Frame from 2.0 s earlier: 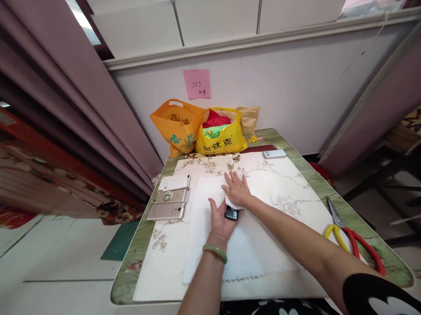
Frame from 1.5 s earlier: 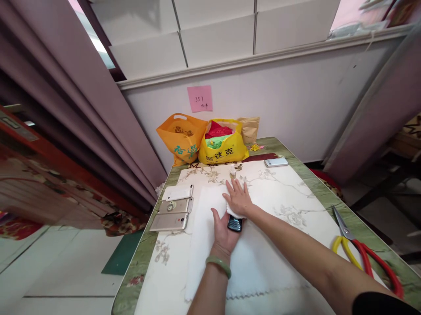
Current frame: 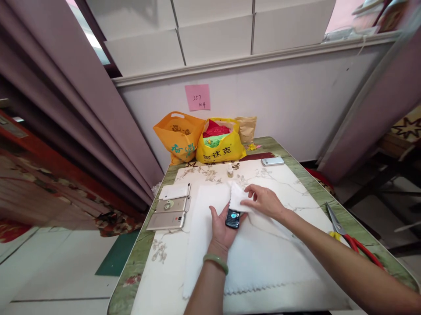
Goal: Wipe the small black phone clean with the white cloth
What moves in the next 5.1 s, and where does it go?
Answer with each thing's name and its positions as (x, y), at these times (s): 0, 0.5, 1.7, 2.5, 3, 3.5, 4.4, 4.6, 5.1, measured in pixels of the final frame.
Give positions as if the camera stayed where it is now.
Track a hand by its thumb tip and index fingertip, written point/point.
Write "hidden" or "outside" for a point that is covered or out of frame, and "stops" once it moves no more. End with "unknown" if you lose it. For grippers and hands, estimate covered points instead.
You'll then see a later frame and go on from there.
small black phone: (233, 217) (235, 214) (230, 227) (232, 221) (233, 218) (233, 213) (233, 215) (233, 217) (233, 220)
white cloth: (245, 241) (253, 239) (240, 245) (237, 247) (244, 242) stops
right hand: (243, 199)/(245, 191) (259, 186)/(263, 194) (223, 208)/(227, 191) (217, 216)/(215, 201) (233, 190)/(237, 177) (243, 200)/(244, 198) (237, 187)/(236, 193) (228, 194)/(227, 191) (223, 195)/(227, 183)

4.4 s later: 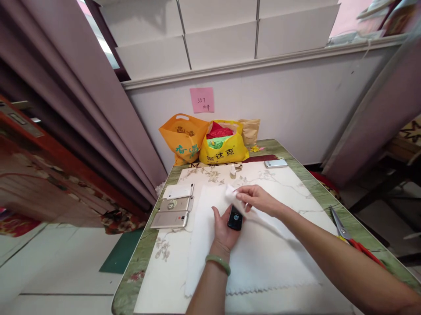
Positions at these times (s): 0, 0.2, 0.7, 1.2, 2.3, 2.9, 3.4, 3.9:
small black phone: (236, 216) (235, 218) (235, 221) (234, 225) (236, 212) (234, 213) (234, 217) (235, 221)
left hand: (216, 205)/(236, 201) (217, 206)/(234, 199) (216, 204)/(235, 197) (216, 205)/(235, 198) (232, 206)/(234, 199) (230, 209)/(229, 200) (217, 206)/(235, 201) (217, 204)/(237, 201)
right hand: (239, 188)/(239, 194) (231, 195)/(230, 192) (226, 196)/(230, 184) (225, 205)/(225, 192) (251, 188)/(253, 187) (255, 185)/(255, 186) (226, 216)/(222, 199) (227, 198)/(229, 185)

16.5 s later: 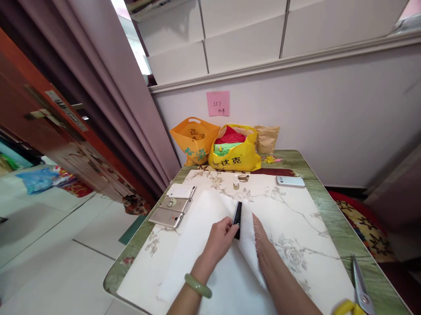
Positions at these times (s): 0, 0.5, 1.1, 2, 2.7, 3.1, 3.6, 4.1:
small black phone: (237, 219) (222, 206) (223, 212) (220, 205) (224, 221) (219, 212) (221, 217) (228, 223)
left hand: (239, 226)/(233, 235) (220, 205)/(216, 206) (225, 216)/(226, 216) (223, 208)/(221, 214) (223, 214)/(220, 220) (221, 210)/(220, 215) (224, 213)/(222, 220) (231, 227)/(232, 223)
right hand: (242, 207)/(242, 218) (236, 211)/(232, 210) (232, 214)/(231, 213) (229, 217)/(228, 216) (235, 211)/(234, 213) (231, 213)/(231, 213) (229, 217)/(228, 218) (235, 211)/(234, 216)

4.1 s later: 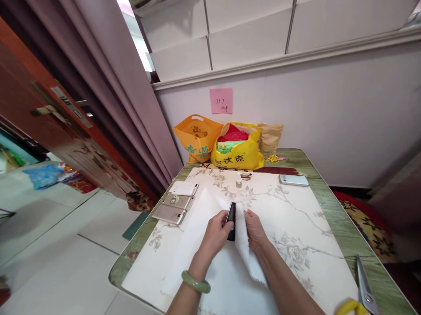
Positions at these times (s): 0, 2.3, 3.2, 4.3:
small black phone: (231, 220) (233, 216) (230, 210) (232, 231)
left hand: (234, 224)/(235, 220) (238, 218)/(233, 217) (233, 213)/(229, 214) (237, 223)/(233, 232)
right hand: (238, 208)/(237, 213) (236, 212)/(234, 205) (233, 216)/(232, 211) (235, 214)/(234, 212)

